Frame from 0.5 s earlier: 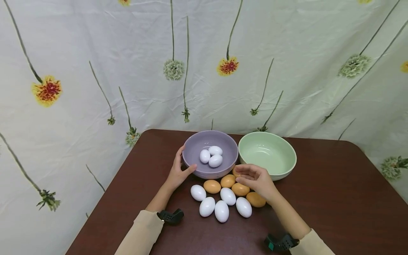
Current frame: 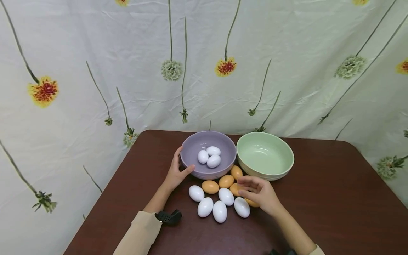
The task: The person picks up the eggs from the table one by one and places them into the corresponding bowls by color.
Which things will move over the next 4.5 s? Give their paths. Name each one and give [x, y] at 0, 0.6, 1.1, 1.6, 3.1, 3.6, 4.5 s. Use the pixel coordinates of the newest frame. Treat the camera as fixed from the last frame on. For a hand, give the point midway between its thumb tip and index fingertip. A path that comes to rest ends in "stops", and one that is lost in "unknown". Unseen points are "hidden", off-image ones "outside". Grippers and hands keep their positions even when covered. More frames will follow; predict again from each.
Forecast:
white egg: [242, 208] [242, 208] [241, 207] [242, 208] [238, 193] [233, 184] [220, 172]
right hand: [230, 185] [232, 195] [229, 201] [227, 208] [224, 192] [219, 182] [208, 170]

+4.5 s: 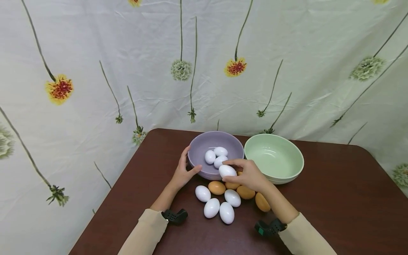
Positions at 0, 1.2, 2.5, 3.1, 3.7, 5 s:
white egg: [228, 173] [216, 164] [215, 169] [216, 167] stops
right hand: [215, 171] [202, 162] [205, 170] [202, 164] [207, 156] [212, 197]

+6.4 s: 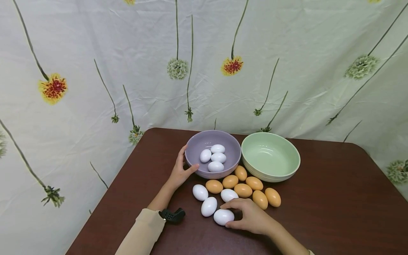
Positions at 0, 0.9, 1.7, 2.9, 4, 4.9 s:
white egg: [224, 217] [224, 213] [221, 193] [214, 170] [209, 161] [204, 159]
right hand: [215, 215] [215, 212] [212, 192] [206, 170] [200, 160] [194, 159]

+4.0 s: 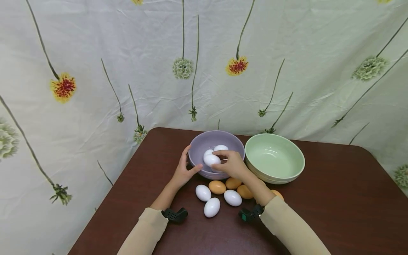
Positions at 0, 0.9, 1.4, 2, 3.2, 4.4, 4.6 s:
right hand: [204, 160] [198, 158] [196, 162] [197, 166] [198, 155] [209, 165] [210, 169]

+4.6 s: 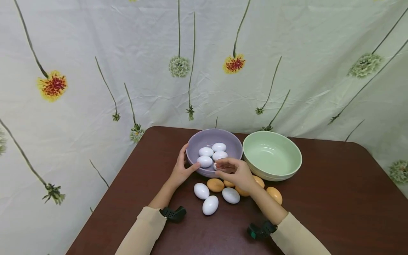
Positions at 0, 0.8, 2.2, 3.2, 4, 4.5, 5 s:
white egg: [231, 196] [231, 196] [228, 205] [229, 193] [226, 177] [223, 168] [220, 163]
right hand: [208, 168] [217, 185] [216, 204] [218, 192] [215, 175] [212, 168] [209, 162]

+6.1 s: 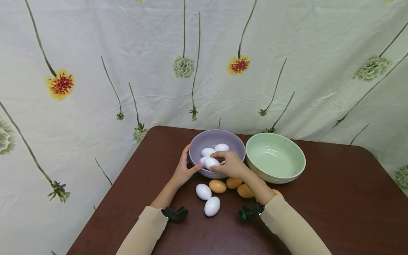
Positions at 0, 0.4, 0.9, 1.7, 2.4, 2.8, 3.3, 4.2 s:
right hand: [201, 163] [200, 164] [201, 166] [201, 166] [204, 157] [207, 163] [208, 171] [202, 196]

